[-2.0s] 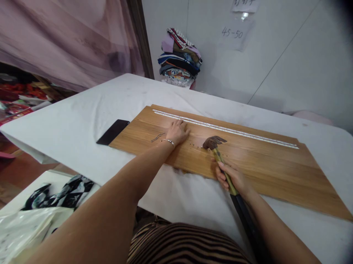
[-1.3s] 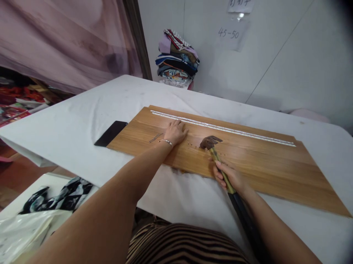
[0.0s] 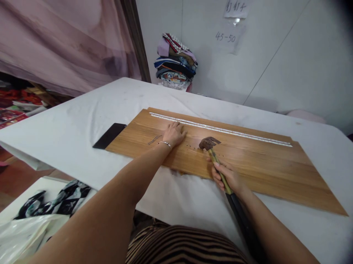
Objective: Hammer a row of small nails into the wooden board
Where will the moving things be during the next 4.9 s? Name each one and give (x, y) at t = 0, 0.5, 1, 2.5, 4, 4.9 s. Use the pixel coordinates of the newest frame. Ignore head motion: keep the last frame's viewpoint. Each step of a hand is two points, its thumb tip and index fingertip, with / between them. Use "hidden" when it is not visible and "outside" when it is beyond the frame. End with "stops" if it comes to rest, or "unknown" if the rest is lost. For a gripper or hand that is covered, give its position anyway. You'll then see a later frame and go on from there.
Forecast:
claw hammer with yellow and black handle: (224, 180) (225, 180) (224, 179) (225, 185) (230, 182) (231, 183)
left hand: (186, 131)/(185, 128) (186, 131)/(185, 128) (182, 132)/(183, 135) (156, 136)/(158, 139) (204, 147)/(203, 147) (207, 148)/(209, 147)
right hand: (213, 163)/(207, 161) (212, 163)/(207, 161) (215, 163)/(209, 161) (213, 163)/(207, 159) (222, 160)/(215, 156) (223, 162)/(216, 157)

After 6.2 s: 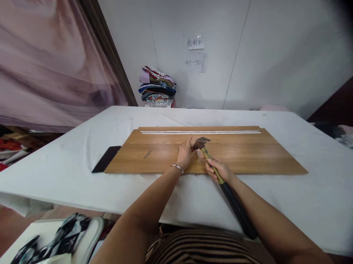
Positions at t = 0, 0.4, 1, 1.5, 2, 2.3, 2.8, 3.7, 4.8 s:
left hand: (195, 151)/(193, 136) (195, 151)/(194, 137) (190, 152)/(192, 138) (176, 145)/(176, 145) stops

